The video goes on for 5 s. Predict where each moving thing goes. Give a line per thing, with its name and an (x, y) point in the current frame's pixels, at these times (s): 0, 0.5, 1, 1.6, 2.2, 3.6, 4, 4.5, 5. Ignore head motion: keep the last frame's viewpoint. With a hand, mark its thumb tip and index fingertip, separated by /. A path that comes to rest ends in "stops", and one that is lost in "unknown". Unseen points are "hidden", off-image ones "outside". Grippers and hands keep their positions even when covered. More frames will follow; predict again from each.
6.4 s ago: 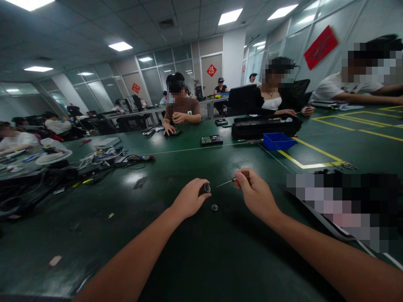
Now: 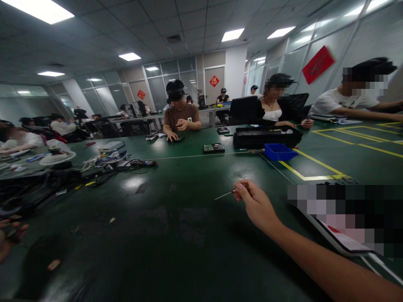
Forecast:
black wristwatch: hidden (73, 199) (175, 182) (206, 199) (210, 198) stops

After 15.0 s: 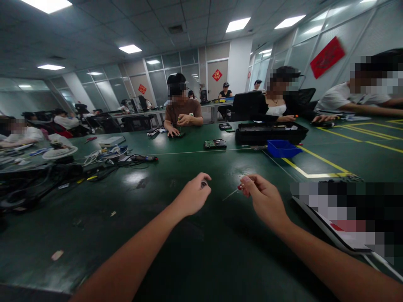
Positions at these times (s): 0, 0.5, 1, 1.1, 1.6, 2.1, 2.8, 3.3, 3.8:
black wristwatch: (204, 184) (210, 195) (211, 195) (211, 195) (210, 192) (210, 195) (210, 194) (209, 194) (204, 191)
left hand: (206, 189)/(209, 181) (215, 202)/(218, 191) (216, 203)/(218, 192) (216, 203)/(219, 192) (215, 199)/(217, 187) (213, 199)/(218, 188) (214, 201)/(217, 188) (215, 200)/(216, 187) (211, 195)/(210, 187)
right hand: (243, 177)/(240, 185) (238, 181)/(234, 182) (237, 184)/(232, 187) (237, 183)/(232, 189) (242, 177)/(239, 182) (235, 179)/(233, 184) (236, 179)/(234, 183) (241, 177)/(238, 181) (244, 175)/(241, 179)

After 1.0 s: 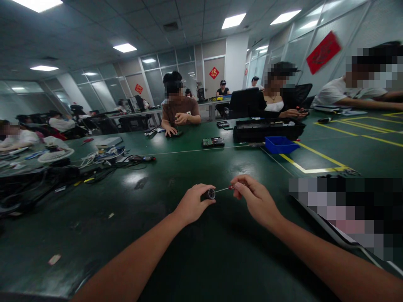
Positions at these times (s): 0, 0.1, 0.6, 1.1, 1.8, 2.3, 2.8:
small screwdriver: (229, 188) (229, 189) (232, 184) (229, 186) (230, 185) (232, 182) (234, 180)
black wristwatch: (210, 194) (210, 194) (209, 190) (208, 193) (208, 192) (207, 192) (202, 190)
left hand: (215, 201)/(217, 190) (214, 201)/(217, 190) (213, 197)/(216, 186) (212, 198)/(217, 186) (212, 199)/(216, 186) (213, 198)/(214, 186) (209, 194)/(208, 186)
right hand: (235, 182)/(230, 185) (235, 181)/(230, 186) (240, 174)/(237, 179) (233, 177)/(231, 182) (234, 177)/(232, 181) (238, 175)/(236, 179) (242, 173)/(239, 176)

